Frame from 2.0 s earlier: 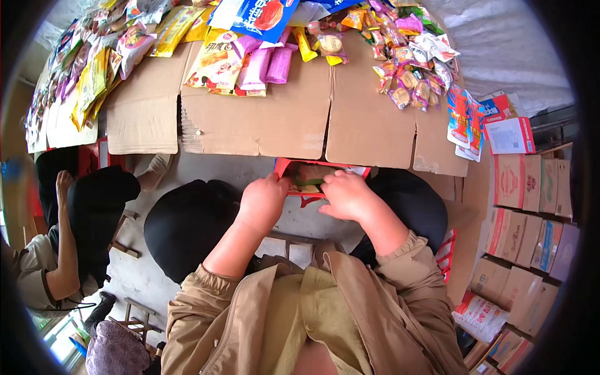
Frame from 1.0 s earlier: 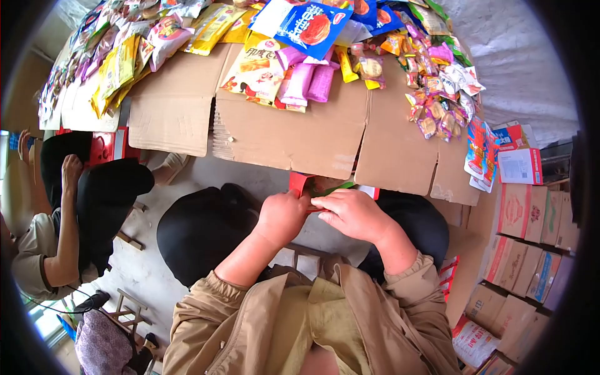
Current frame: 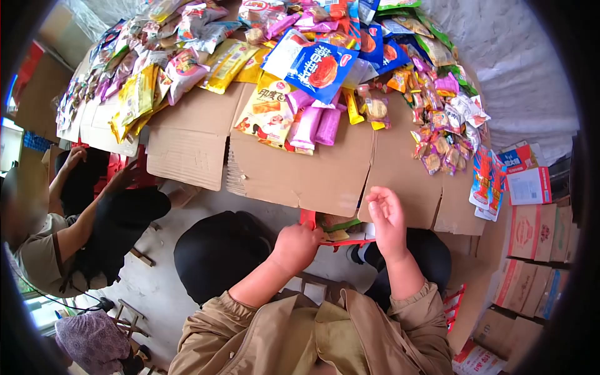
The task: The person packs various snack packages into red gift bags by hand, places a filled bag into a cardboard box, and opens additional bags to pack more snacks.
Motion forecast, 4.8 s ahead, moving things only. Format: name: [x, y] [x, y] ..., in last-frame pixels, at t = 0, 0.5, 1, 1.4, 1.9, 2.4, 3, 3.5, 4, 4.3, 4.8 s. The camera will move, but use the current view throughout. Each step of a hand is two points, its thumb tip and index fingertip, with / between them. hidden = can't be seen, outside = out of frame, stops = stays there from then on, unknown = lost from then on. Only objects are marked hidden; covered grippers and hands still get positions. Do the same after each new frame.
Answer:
red gift bag: [333, 232] [332, 230] [329, 230] [332, 229] [319, 232] [317, 231] [303, 226] [332, 231] [336, 233] stops
pink and white snack packet: [185, 73] [185, 73] [185, 73] [185, 73] [185, 73] [185, 73] [190, 71] [349, 203] [329, 229] [328, 225] [340, 228]
left hand: [313, 239]/[313, 234] [312, 240]/[312, 238] [314, 245]/[310, 242] [315, 242]/[313, 239] [312, 246]/[311, 242] [316, 253]/[318, 248] [317, 254]/[319, 249] [312, 251]/[314, 246] [309, 254]/[306, 246] [317, 259]/[312, 247] [318, 266]/[323, 242]
right hand: [369, 202]/[370, 192] [363, 205]/[364, 194] [358, 196]/[357, 183] [353, 199]/[351, 186] [330, 215]/[332, 198] [235, 151]/[228, 117] [206, 73]/[207, 66] [417, 219]/[396, 197] [358, 255]/[351, 240] [357, 252]/[349, 238] [360, 239]/[356, 234]

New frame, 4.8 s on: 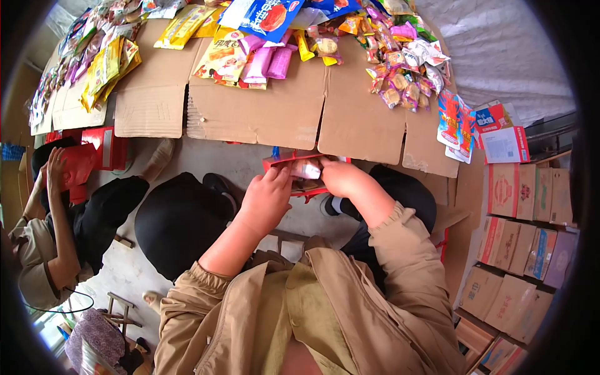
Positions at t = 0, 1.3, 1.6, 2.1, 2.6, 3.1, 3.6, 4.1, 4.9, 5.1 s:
red gift bag: [305, 177] [314, 176] [309, 170] [312, 173] [312, 172] [309, 172] [308, 170] [311, 170] [304, 170] [293, 170]
pink and white snack packet: [305, 170] [312, 166] [313, 163] [318, 168] [328, 166] [329, 167] [325, 168] [314, 169] [307, 168] hidden
left hand: [286, 208]/[287, 181] [303, 199]/[293, 164] [305, 202]/[301, 169] [300, 185]/[300, 181] [323, 192]/[308, 189] [331, 201]/[315, 175] [318, 195]/[296, 166] [313, 197]/[292, 173] [298, 194]/[295, 182] [297, 199]/[300, 193]
right hand: [327, 180]/[323, 176] [340, 184]/[340, 186] [327, 183]/[330, 161] [343, 172]/[342, 170] [356, 170]/[358, 167] [357, 170]/[357, 168] [357, 171]/[359, 168] [341, 176]/[340, 168] [321, 183]/[321, 177] [315, 188]/[313, 177]

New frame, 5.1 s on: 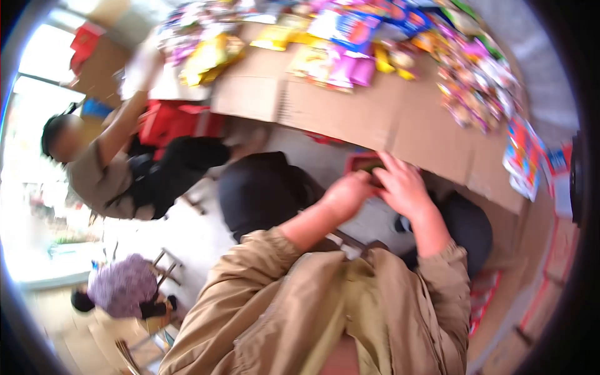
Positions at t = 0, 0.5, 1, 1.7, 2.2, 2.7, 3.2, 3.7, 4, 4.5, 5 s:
red gift bag: [367, 169] [371, 176] [372, 173] [371, 179] [369, 186] [365, 218] [375, 219] [381, 194] [386, 187] [382, 188] [377, 193]
left hand: [365, 197]/[370, 192] [304, 182]/[304, 164] [256, 163]/[246, 159] [262, 161]/[253, 163] [272, 158]/[263, 161] [290, 157]/[279, 159] [288, 159]/[277, 162] [290, 164]/[279, 165] [285, 159]/[275, 160] [276, 158]/[267, 162] [286, 159]/[278, 160]
right hand: [382, 188]/[383, 177] [391, 192]/[392, 187] [394, 186]/[398, 181] [393, 192]/[394, 179] [390, 196]/[387, 184] [393, 228]/[399, 221] [405, 230]/[409, 222] [409, 205]/[413, 199] [407, 201]/[410, 193] [404, 197]/[410, 191] [404, 201]/[407, 196]

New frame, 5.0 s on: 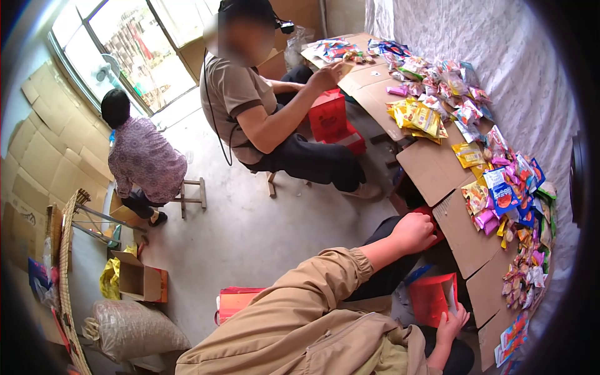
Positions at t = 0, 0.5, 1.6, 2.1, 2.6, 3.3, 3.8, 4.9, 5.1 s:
left hand: [432, 239]/[424, 234] [438, 248]/[430, 243] [431, 239]/[422, 235] [431, 240]/[423, 236] [434, 244]/[426, 240] [437, 250]/[430, 245] unknown

